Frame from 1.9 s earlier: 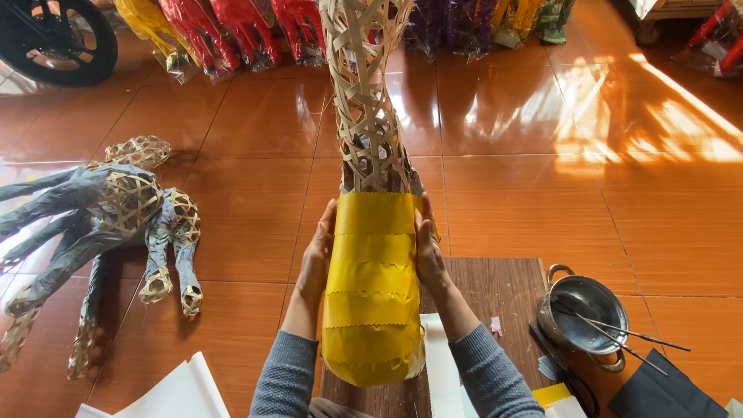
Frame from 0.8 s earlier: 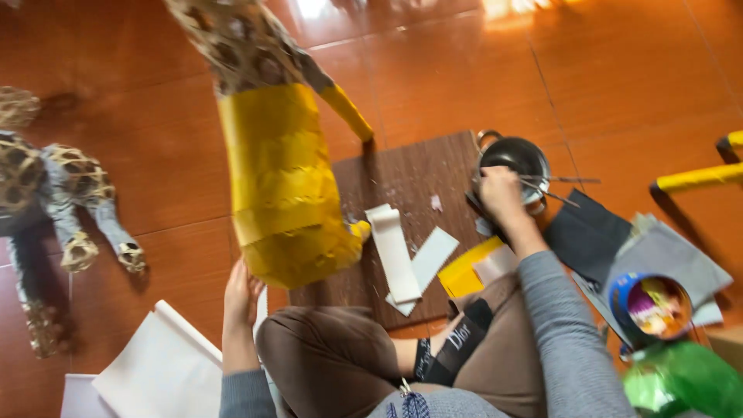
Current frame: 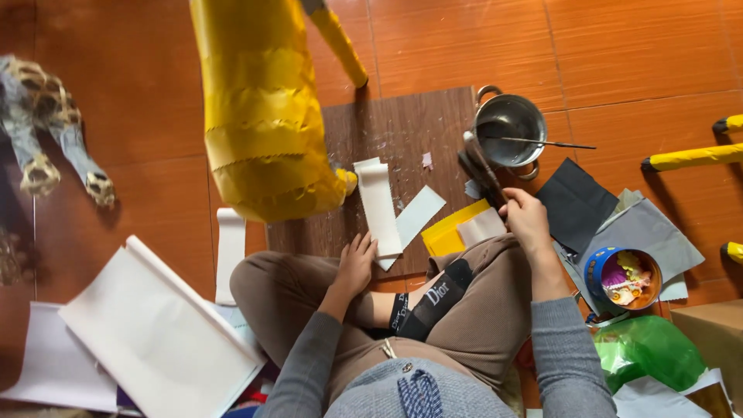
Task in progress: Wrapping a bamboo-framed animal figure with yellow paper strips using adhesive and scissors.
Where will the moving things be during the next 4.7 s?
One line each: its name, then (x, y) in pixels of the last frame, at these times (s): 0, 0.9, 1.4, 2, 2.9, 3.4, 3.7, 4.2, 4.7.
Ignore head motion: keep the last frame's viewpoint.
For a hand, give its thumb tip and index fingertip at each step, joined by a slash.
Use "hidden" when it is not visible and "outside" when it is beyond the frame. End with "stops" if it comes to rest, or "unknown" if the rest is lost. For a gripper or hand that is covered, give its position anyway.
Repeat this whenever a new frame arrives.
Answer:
thin glue brush: (488, 172) (396, 265) (405, 222) (407, 192) (536, 162) stops
left hand: (365, 259)/(374, 239) (363, 262)/(377, 243) (368, 263)/(385, 247) (366, 267)/(383, 248) (376, 222)/(380, 218) (381, 228)/(382, 225) (387, 230)/(384, 230) (378, 228)/(377, 226) (386, 234)/(381, 231)
right hand: (511, 201)/(502, 189) (436, 290)/(421, 275) (432, 246)/(425, 231) (425, 214)/(418, 202) (494, 188)/(481, 185) (400, 229)/(401, 213) (396, 231)/(396, 216) (403, 233)/(401, 220) (390, 234)/(394, 218)

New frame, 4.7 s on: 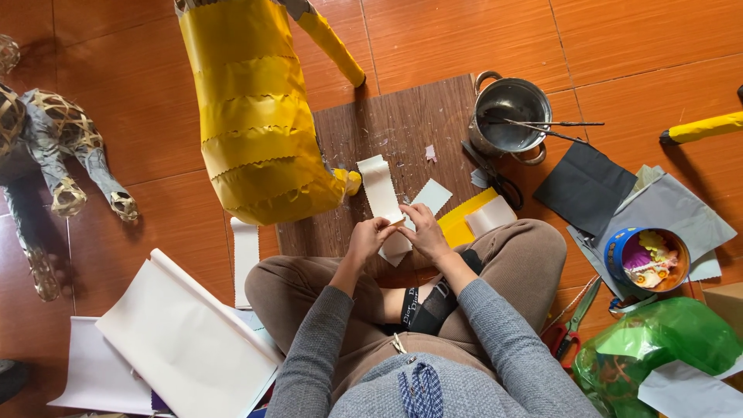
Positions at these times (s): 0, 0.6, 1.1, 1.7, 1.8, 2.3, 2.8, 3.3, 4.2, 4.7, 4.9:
bamboo animal figure with yellow paper: (237, 41) (237, 41) (237, 41) (237, 41) (237, 41) (237, 41) (237, 59) (263, 101) (276, 208) (269, 209) (263, 208)
yellow paper strip with white back: (382, 194) (381, 202) (386, 224) (391, 174) (377, 168) (224, 52) (241, 52) (270, 101) (287, 208) (284, 213) (282, 217)
left hand: (395, 228)/(390, 226) (385, 229)/(389, 225) (376, 212)/(378, 209) (355, 193)/(351, 184) (326, 190)/(316, 184) (139, 68)/(151, 68) (178, 55)/(195, 62) (193, 100)/(214, 106) (199, 219)/(234, 182) (239, 244)/(271, 217) (235, 245)/(271, 221)
right hand: (397, 227)/(399, 211) (404, 226)/(400, 220) (401, 241)/(399, 238) (408, 161)/(407, 159) (410, 141)/(396, 137) (286, 15)/(282, 28) (279, 34)/(274, 40) (304, 77)/(283, 80) (336, 168)/(304, 163) (324, 183)/(294, 163) (342, 225)/(328, 177)

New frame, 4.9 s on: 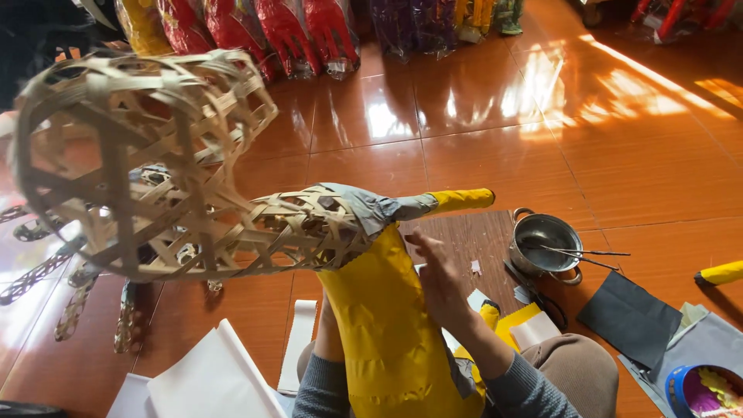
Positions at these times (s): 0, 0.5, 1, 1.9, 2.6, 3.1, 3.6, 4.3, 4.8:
bamboo animal figure with yellow paper: (358, 258) (358, 257) (360, 248) (360, 235) (398, 197) (411, 173) (421, 158) (415, 144) (406, 142)
yellow paper strip with white back: (365, 273) (364, 275) (365, 262) (365, 243) (411, 211) (434, 195) hidden hidden hidden
left hand: (334, 279)/(361, 269) (333, 278)/(354, 267) (338, 269)/(360, 264) (343, 275)/(358, 268) (377, 216)/(383, 208) (387, 259)/(395, 258) (394, 259)/(392, 246) (382, 239)/(374, 216) (378, 242)/(369, 214)
right hand: (430, 255)/(422, 227) (406, 257)/(395, 225) (408, 253)/(396, 218) (419, 235)/(403, 208) (422, 164)/(467, 91) (395, 154)/(443, 67) (463, 178)/(461, 122) (443, 220)/(440, 209) (437, 218)/(434, 209)

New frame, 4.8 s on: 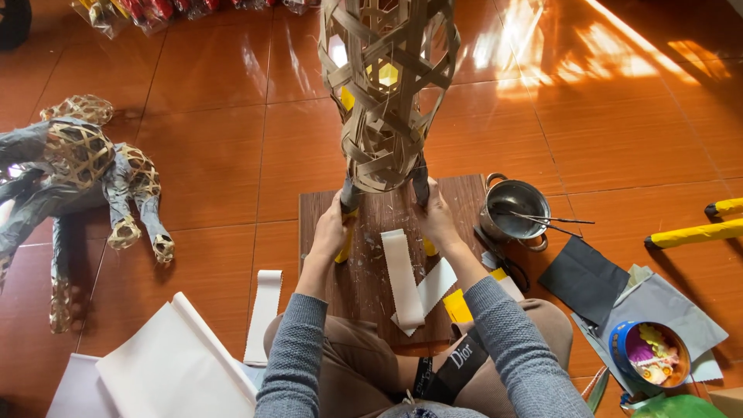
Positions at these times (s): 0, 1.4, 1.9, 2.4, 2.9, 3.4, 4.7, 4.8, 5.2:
bamboo animal figure with yellow paper: (385, 104) (408, 118) (520, 178) (402, 136) (395, 99) (396, 112) (406, 112) (407, 114) (413, 105)
yellow paper strip with white back: hidden hidden (526, 164) (392, 122) hidden hidden hidden hidden hidden
left hand: (352, 217)/(341, 187) (337, 225)/(328, 202) (325, 222)/(302, 205) (346, 216)/(338, 197) (357, 208)/(351, 177) (367, 218)/(351, 194) (406, 187)/(413, 153) (408, 187)/(418, 147) (418, 184)/(422, 158)
right hand: (418, 193)/(414, 181) (530, 79)/(524, 52) unknown

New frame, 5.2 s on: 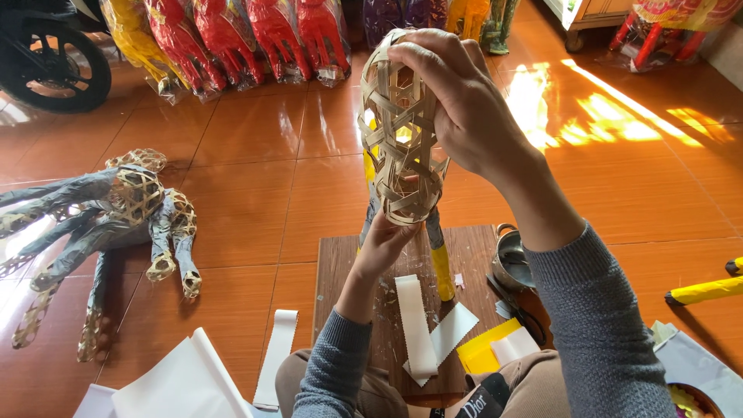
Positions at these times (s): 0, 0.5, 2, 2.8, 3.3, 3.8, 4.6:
bamboo animal figure with yellow paper: (403, 151) (402, 147) (401, 156) (393, 178) stops
thin glue brush: (531, 266) (531, 266) (531, 266) (531, 266) (523, 260) (535, 267) (394, 292)
yellow paper strip with white back: (416, 326) (416, 326) (416, 326) (416, 326) (416, 326) (398, 344) (386, 307)
left hand: (415, 223)/(418, 200) (406, 221)/(407, 179) (411, 224)/(411, 190) (356, 281)/(357, 284) (402, 351)/(381, 338) (389, 352)/(379, 348) (400, 348)/(398, 339)
right hand: (434, 90)/(394, 53) (470, 117)/(490, 48) (411, 224)/(406, 196) (459, 254)/(449, 246) (528, 281)/(525, 274) (553, 288)/(547, 274) (423, 325)/(419, 309)

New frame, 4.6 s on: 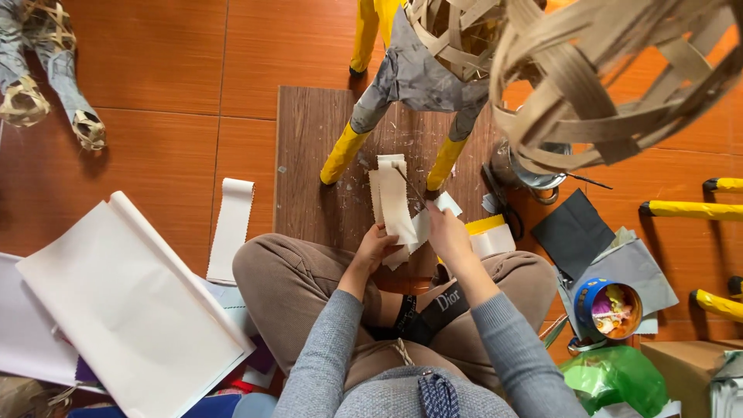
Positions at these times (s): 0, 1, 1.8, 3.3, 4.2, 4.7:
bamboo animal figure with yellow paper: (453, 52) (453, 52) (453, 52) (453, 52) (453, 52) outside
thin glue brush: (416, 192) (519, 190) (615, 203) stops
yellow paper strip with white back: (395, 200) (392, 178) (471, 226) (483, 108) (475, 82) hidden
left hand: (397, 234)/(392, 223) (390, 209)/(396, 209) (435, 217)/(441, 210) (420, 76)/(416, 73) (369, 66)/(368, 52) (430, 77)/(422, 45)
right hand: (431, 219)/(428, 201) (522, 219)/(525, 209) (443, 222)/(447, 192) (509, 70)/(496, 81) (508, 93)/(501, 75) (513, 99)/(510, 47)

